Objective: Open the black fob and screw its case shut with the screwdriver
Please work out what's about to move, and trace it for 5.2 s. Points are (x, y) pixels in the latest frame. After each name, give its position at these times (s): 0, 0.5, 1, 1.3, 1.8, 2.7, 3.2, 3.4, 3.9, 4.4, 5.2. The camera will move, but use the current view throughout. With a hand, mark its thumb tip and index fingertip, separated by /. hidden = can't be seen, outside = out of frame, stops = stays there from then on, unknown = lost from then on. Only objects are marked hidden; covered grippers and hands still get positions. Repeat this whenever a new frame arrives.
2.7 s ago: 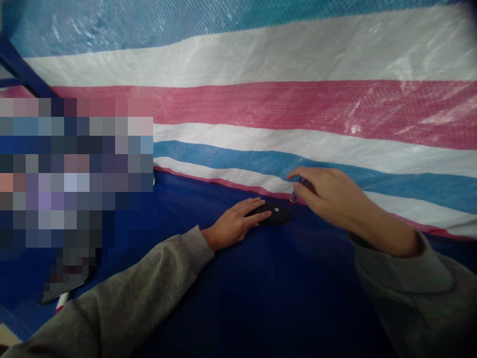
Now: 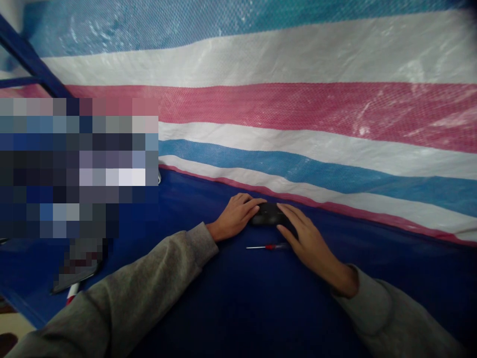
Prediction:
left hand: (258, 208)/(266, 201) (262, 216)/(266, 209) (260, 215)/(261, 214) (261, 214)/(262, 215) (261, 215)/(262, 215) (260, 214)/(261, 215) (258, 212)/(262, 212) (260, 215)/(262, 214) (260, 215)/(262, 213) (265, 226)/(268, 207) (265, 219)/(269, 205)
right hand: (280, 226)/(276, 205) (279, 227)/(278, 209) (279, 227)/(279, 209) (279, 227)/(279, 209) (279, 227)/(279, 209) (280, 227)/(279, 209) (280, 227)/(278, 209) (280, 227)/(279, 209) (280, 227)/(279, 209) (280, 228)/(279, 207) (291, 248)/(288, 241)

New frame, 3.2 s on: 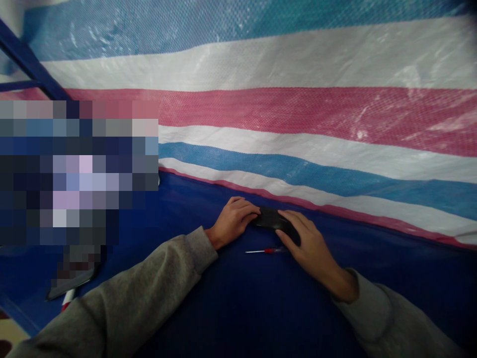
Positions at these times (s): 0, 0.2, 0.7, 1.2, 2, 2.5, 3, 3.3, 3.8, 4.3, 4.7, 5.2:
small red and blue screwdriver: (271, 252) (271, 252) (271, 252) (271, 252) (271, 252) (295, 216) (298, 196) (300, 197) (295, 199) stops
left hand: (257, 215)/(262, 215) (259, 218)/(261, 217) (259, 218)/(261, 216) (264, 229)/(267, 210) (264, 222)/(269, 207) (263, 222)/(269, 207) (263, 224)/(274, 212) stops
right hand: (279, 230)/(278, 212) (279, 230)/(278, 212) (279, 230)/(278, 212) (280, 231)/(279, 210) (291, 252)/(288, 245) (298, 211)/(294, 212) (296, 188)/(297, 195) (299, 189)/(299, 195) (287, 185)/(293, 196) (298, 188)/(284, 188) stops

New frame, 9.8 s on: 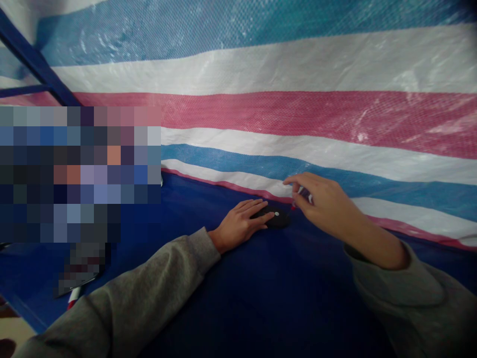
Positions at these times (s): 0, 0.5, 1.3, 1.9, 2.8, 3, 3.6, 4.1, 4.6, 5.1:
small red and blue screwdriver: (297, 200) (300, 199) (282, 248) (272, 254) stops
left hand: (268, 228)/(275, 215) (267, 228)/(275, 215) (261, 223)/(270, 207) (264, 215)/(268, 207) (260, 220)/(262, 220) (260, 221)/(262, 221) (260, 221)/(262, 221) (259, 220)/(262, 219) (260, 220)/(260, 221) (267, 235)/(269, 215)
right hand: (296, 192)/(283, 185) (300, 191)/(286, 183) (296, 241)/(278, 238) (277, 234)/(277, 209) (278, 233)/(278, 216) stops

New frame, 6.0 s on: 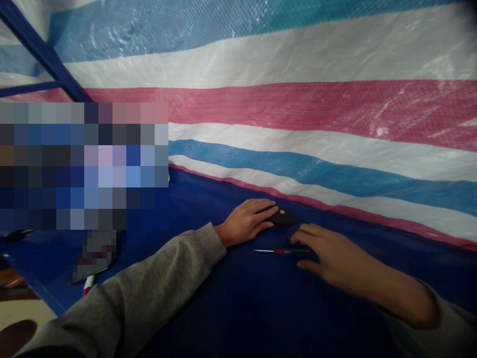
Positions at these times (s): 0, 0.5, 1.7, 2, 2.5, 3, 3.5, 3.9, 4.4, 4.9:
small red and blue screwdriver: (281, 251) (314, 196) (316, 199) (317, 199) (311, 200) (310, 203) (310, 200) (309, 199) (311, 198) (312, 201)
right hand: (298, 254)/(295, 248) (322, 192)/(321, 193) (315, 192)/(315, 196) (315, 190)/(315, 195) (311, 195)/(307, 197) (307, 193)/(297, 195) (307, 192)/(295, 191) (308, 194)/(294, 192) (309, 192)/(296, 189) (309, 192)/(297, 188)

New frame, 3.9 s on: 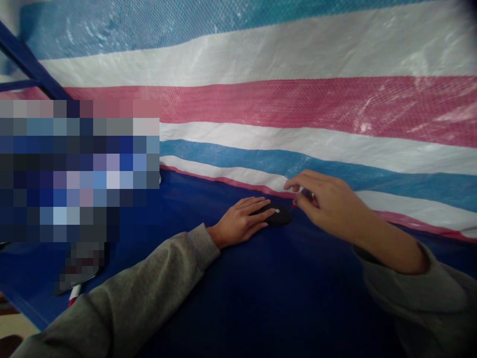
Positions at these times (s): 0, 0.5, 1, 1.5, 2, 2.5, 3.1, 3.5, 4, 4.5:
small red and blue screwdriver: (298, 196) (300, 195) (301, 198) (301, 197) (301, 197) (301, 196) (304, 195) (303, 197) (302, 196) (287, 234)
right hand: (297, 191)/(284, 190) (298, 189)/(287, 186) (299, 189)/(287, 186) (300, 190)/(287, 187) (298, 189)/(287, 186) (297, 190)/(286, 185) (307, 189)/(291, 181) (301, 191)/(288, 186) (303, 193)/(287, 186) (298, 227)/(281, 221)

